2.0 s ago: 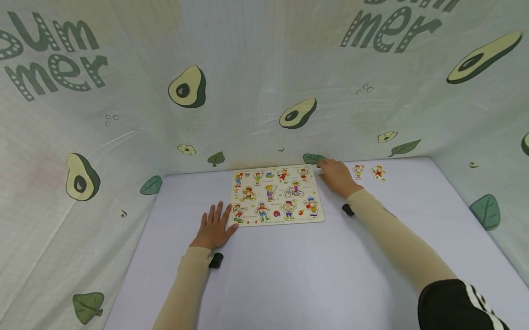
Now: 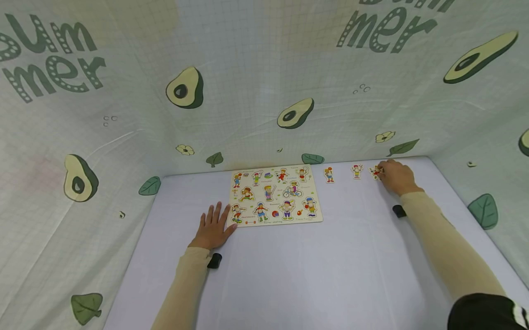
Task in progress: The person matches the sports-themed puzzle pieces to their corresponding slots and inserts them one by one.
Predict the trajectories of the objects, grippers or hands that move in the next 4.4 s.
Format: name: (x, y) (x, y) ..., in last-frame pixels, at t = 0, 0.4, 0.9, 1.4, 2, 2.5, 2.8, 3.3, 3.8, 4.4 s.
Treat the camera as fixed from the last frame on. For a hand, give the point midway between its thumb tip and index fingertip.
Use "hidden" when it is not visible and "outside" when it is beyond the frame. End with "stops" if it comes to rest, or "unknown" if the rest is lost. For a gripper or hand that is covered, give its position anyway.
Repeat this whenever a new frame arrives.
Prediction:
puzzle piece of child in red: (376, 172) (376, 173) (376, 174) (368, 173) (342, 175) (319, 177) (309, 178) (297, 179) (289, 178) (283, 177)
right hand: (386, 172) (385, 171) (387, 171) (377, 169) (350, 171) (326, 174) (315, 175) (302, 176) (294, 173) (287, 172)

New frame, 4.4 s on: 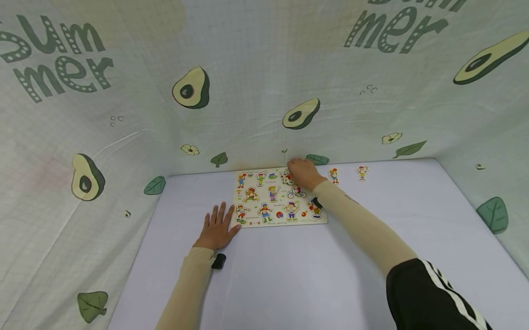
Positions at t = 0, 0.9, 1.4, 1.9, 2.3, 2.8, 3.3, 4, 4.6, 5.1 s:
puzzle piece of child in green: (362, 172) (362, 172) (362, 172) (362, 172) (362, 172) (362, 172) (363, 172) (362, 173) (349, 174) (327, 174)
right hand: (292, 173) (288, 172) (289, 173) (315, 169) (346, 170) (366, 175) (368, 173) (370, 172) (354, 171) (331, 171)

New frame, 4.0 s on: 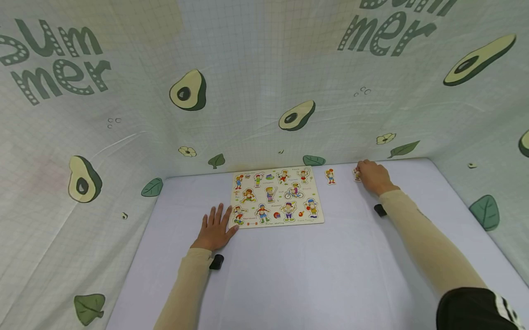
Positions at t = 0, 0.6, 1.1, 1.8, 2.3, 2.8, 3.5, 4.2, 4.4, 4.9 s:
puzzle piece of child in green: (357, 173) (344, 174) (323, 174) (295, 180) (279, 181) (268, 181) (259, 180) stops
right hand: (365, 172) (349, 171) (327, 171) (297, 178) (279, 179) (269, 179) (262, 179) (258, 179) stops

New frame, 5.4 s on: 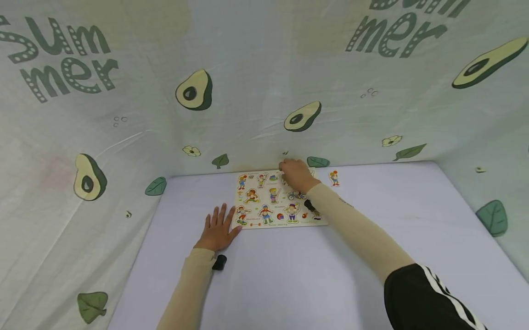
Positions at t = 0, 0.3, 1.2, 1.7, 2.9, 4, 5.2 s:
puzzle piece of child in orange and blue: (335, 178) (335, 178) (335, 178) (335, 178) (334, 179) (290, 178) (248, 182)
right hand: (283, 174) (305, 174) (342, 177) (339, 179) (339, 178) (292, 176) (248, 182)

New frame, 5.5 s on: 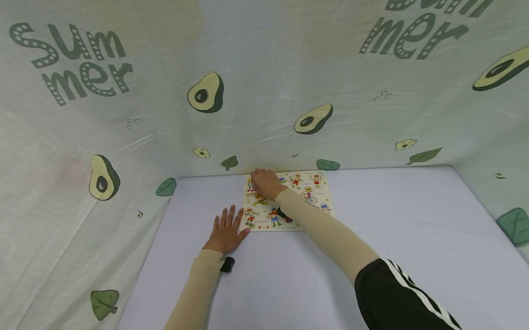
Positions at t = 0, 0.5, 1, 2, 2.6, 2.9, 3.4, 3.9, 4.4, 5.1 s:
right hand: (254, 183) (250, 183) (250, 182) (250, 182) (249, 183) (250, 184) (251, 184) (258, 180) (285, 180) (346, 187)

